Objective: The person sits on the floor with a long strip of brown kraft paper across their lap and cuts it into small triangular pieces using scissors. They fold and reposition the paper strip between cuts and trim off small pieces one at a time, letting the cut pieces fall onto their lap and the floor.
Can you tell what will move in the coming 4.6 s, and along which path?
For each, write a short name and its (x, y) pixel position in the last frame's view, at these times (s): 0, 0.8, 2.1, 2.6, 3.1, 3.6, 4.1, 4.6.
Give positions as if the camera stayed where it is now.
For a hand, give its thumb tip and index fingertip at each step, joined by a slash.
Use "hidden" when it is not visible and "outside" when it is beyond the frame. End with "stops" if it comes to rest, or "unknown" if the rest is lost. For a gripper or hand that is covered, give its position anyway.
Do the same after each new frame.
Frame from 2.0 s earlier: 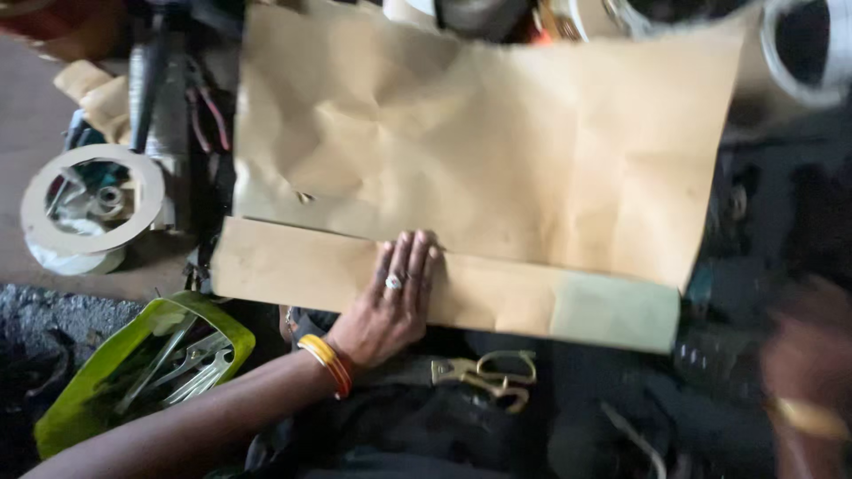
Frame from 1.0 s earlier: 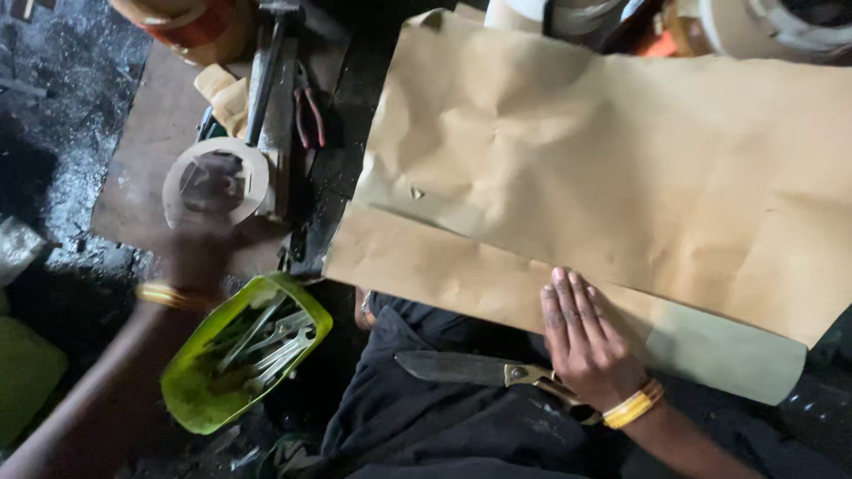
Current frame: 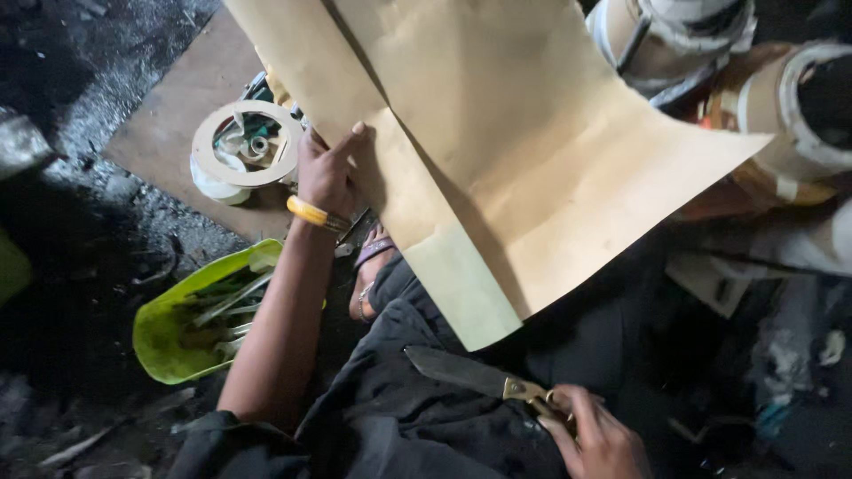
large brass-handled scissors: (509, 387) (562, 389) (536, 354) (527, 352) (518, 354) (484, 325) (473, 320) (481, 339)
large brown kraft paper sheet: (493, 133) (436, 81) (509, 122) (523, 133) (502, 137) (507, 157) (498, 150) (508, 154)
left hand: (369, 109)/(362, 95) (365, 158)/(349, 125) (415, 194)/(412, 165) (426, 218)/(429, 194) (422, 221)/(423, 195) (412, 192)/(419, 179) (406, 186)/(414, 171) (401, 207)/(403, 184)
right hand: (558, 424)/(560, 389) (591, 420)/(590, 402) (543, 411)/(544, 415) (532, 401)/(528, 406) (532, 409)/(523, 406) (505, 377)/(488, 396) (489, 365)/(484, 393) (493, 397)/(487, 405)

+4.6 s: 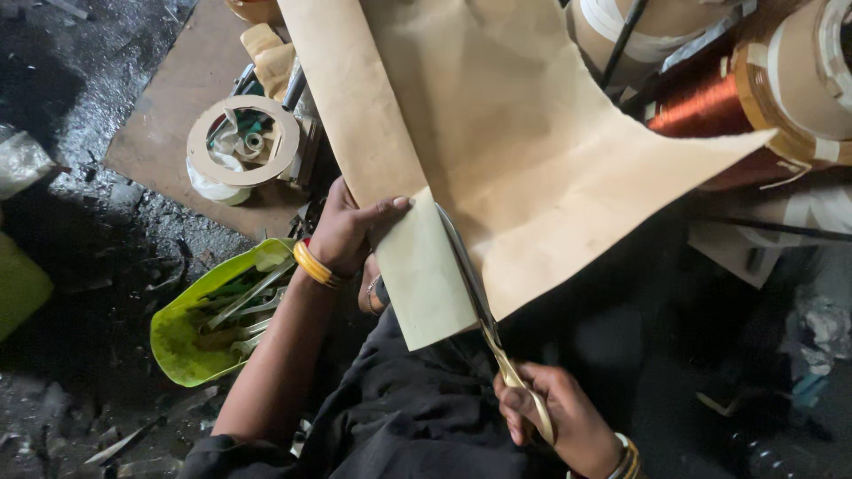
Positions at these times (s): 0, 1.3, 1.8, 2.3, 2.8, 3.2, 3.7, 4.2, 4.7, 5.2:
large brass-handled scissors: (489, 330) (534, 380) (567, 381) (549, 404) (539, 399) (549, 410) (529, 373) (535, 367) (550, 365) (556, 362)
large brown kraft paper sheet: (506, 133) (543, 154) (532, 147) (517, 152) (519, 157) (509, 150) (539, 170) (548, 170) (546, 158) (533, 156)
left hand: (396, 199)/(396, 174) (430, 232)/(430, 207) (423, 237)/(431, 218) (412, 231)/(415, 210) (412, 238)/(415, 212) (406, 233)/(411, 220) (445, 269)/(445, 246) (447, 268)/(447, 244) (468, 290)/(470, 262) (486, 318)/(486, 288)
right hand: (503, 392)/(499, 398) (572, 462)/(550, 427) (611, 451)/(587, 444) outside/(576, 450) outside outside/(589, 444) (562, 435)/(539, 433) (538, 425)/(531, 416) (557, 417)/(545, 400) (604, 432)/(585, 400)

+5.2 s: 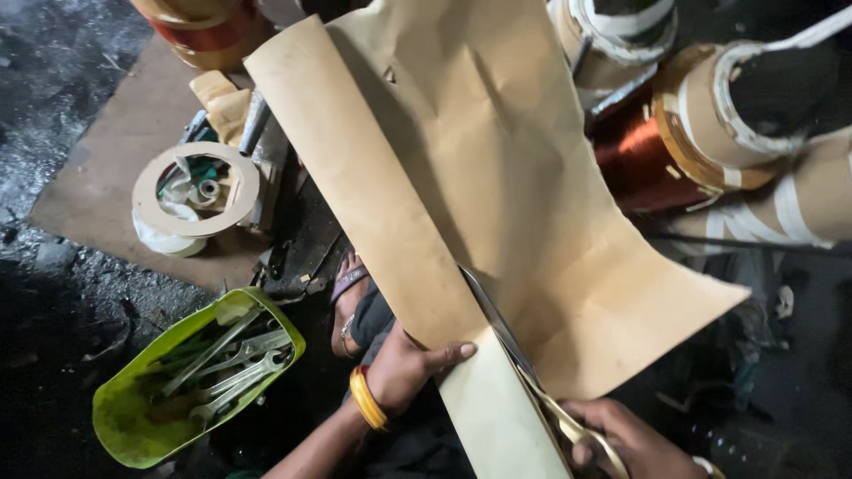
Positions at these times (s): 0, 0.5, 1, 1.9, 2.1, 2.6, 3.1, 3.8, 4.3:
large brass-handled scissors: (535, 383) (511, 366) (510, 364) (487, 312) (482, 306) (477, 283) (477, 256) (476, 223) (461, 197)
large brown kraft paper sheet: (499, 193) (500, 198) (496, 198) (477, 154) (473, 145) (483, 117) (482, 93) (495, 84) (502, 88)
left hand: (472, 350)/(467, 320) (446, 324)/(445, 293) (435, 290)/(429, 290) (442, 281)/(434, 288) (421, 269)/(420, 249) (390, 218)/(389, 207) (404, 208)/(400, 190) (372, 137)/(367, 118) (396, 157)/(392, 137)
right hand: (589, 446)/(565, 416) (523, 444)/(505, 402) (527, 410)/(520, 392) (498, 355)/(511, 367) (489, 349)/(499, 361) (486, 335)/(497, 336) (482, 303)/(479, 300) (485, 268)/(498, 276) (471, 248)/(458, 241)

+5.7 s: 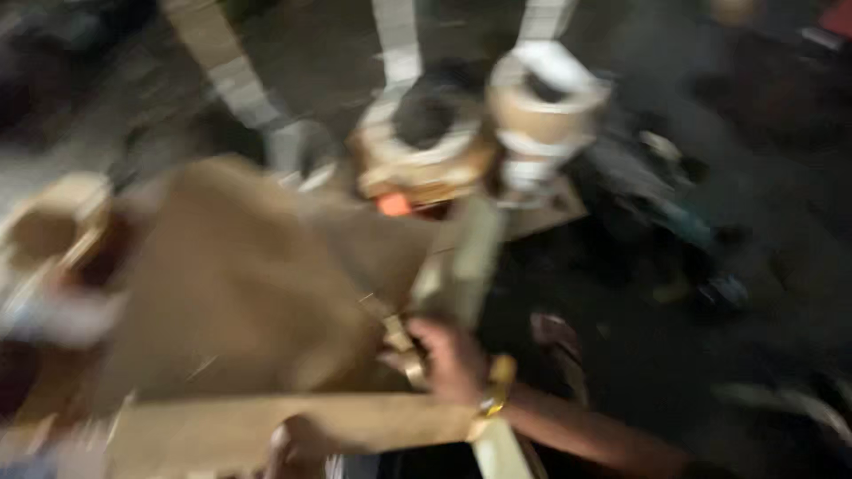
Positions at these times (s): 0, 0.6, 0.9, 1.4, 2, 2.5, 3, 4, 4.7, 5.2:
large brass-handled scissors: (389, 319) (802, 339) outside (618, 276) (501, 299) (534, 312) (571, 279) (504, 391) (546, 447) (540, 441)
large brown kraft paper sheet: (273, 293) (619, 40) (720, 187) stops
long folded kraft paper strip: (319, 426) (626, 166) (632, 120) (450, 349) (425, 348) (392, 378) (392, 392) (432, 314) (426, 309) (442, 304)
left hand: (296, 397)/(296, 386) (620, 105)/(607, 106) (605, 151)/(636, 112) (409, 360)/(428, 326) (247, 448)/(314, 408) (251, 445)/(244, 446) (225, 478)/outside (359, 409)/(368, 411) (371, 413)/(380, 402) (392, 420)/(400, 410)
right hand: (387, 359)/(392, 340) (736, 339)/(739, 337) (816, 380)/(822, 380) (589, 325)/(576, 325) (491, 354)/(499, 350) (510, 363)/(515, 359) (535, 320)/(539, 319) (552, 411)/(563, 440) outside outside

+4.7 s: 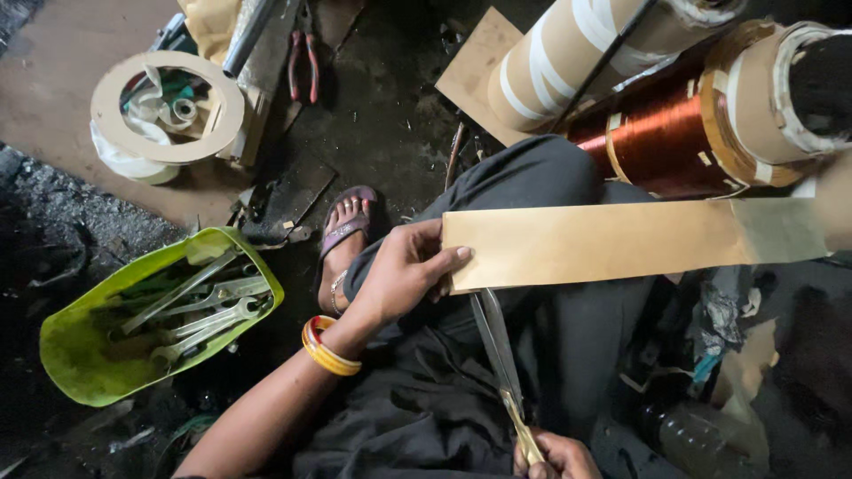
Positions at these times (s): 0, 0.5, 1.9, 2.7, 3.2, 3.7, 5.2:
large brass-handled scissors: (510, 397) (512, 390) (489, 386) (481, 365) (469, 360) (461, 353) (506, 436)
long folded kraft paper strip: (632, 241) (642, 251) (633, 261) (638, 261) (630, 254) (628, 252) (613, 236)
narrow folded paper offcut: hidden hidden hidden hidden hidden (441, 311) (337, 165)
left hand: (469, 252)/(476, 251) (473, 275)/(478, 272) (468, 296)/(470, 304) (469, 314)/(467, 323) (456, 308)/(453, 319) (450, 302)/(449, 317) (445, 238)/(434, 244)
right hand: (519, 455)/(513, 458) (531, 453)/(520, 458) (489, 449)/(494, 454) (478, 423)/(486, 431) (470, 412)/(477, 424) (457, 401)/(472, 421) (519, 477)/(511, 476)

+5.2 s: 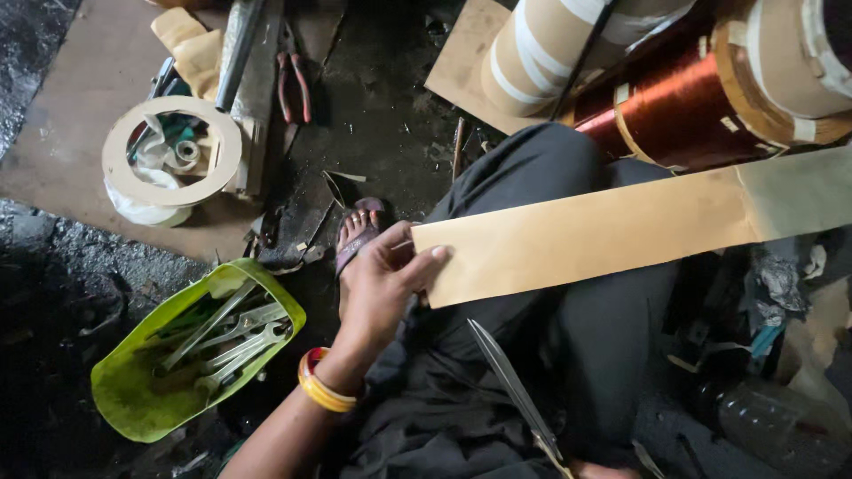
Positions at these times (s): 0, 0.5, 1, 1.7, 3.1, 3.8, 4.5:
large brass-handled scissors: (543, 436) (526, 397) (522, 390) (508, 377) (512, 359) (507, 361) (593, 297)
long folded kraft paper strip: (626, 226) (632, 239) (637, 247) (644, 251) (675, 233) (672, 232) (703, 235)
small folded kraft paper piece: hidden hidden hidden hidden (482, 314) (487, 340) (504, 348)
left hand: (445, 249)/(436, 257) (467, 282)/(460, 290) (472, 287)/(473, 286) (474, 316)/(474, 312) (486, 283)/(473, 295) (491, 304)/(475, 317) (481, 333)/(482, 330)
right hand: outside/(553, 477) (542, 470)/(542, 461) (521, 457)/(532, 457) (502, 438)/(520, 436) (519, 431)/(519, 425) (501, 413)/(511, 421) (524, 348)/(539, 339)

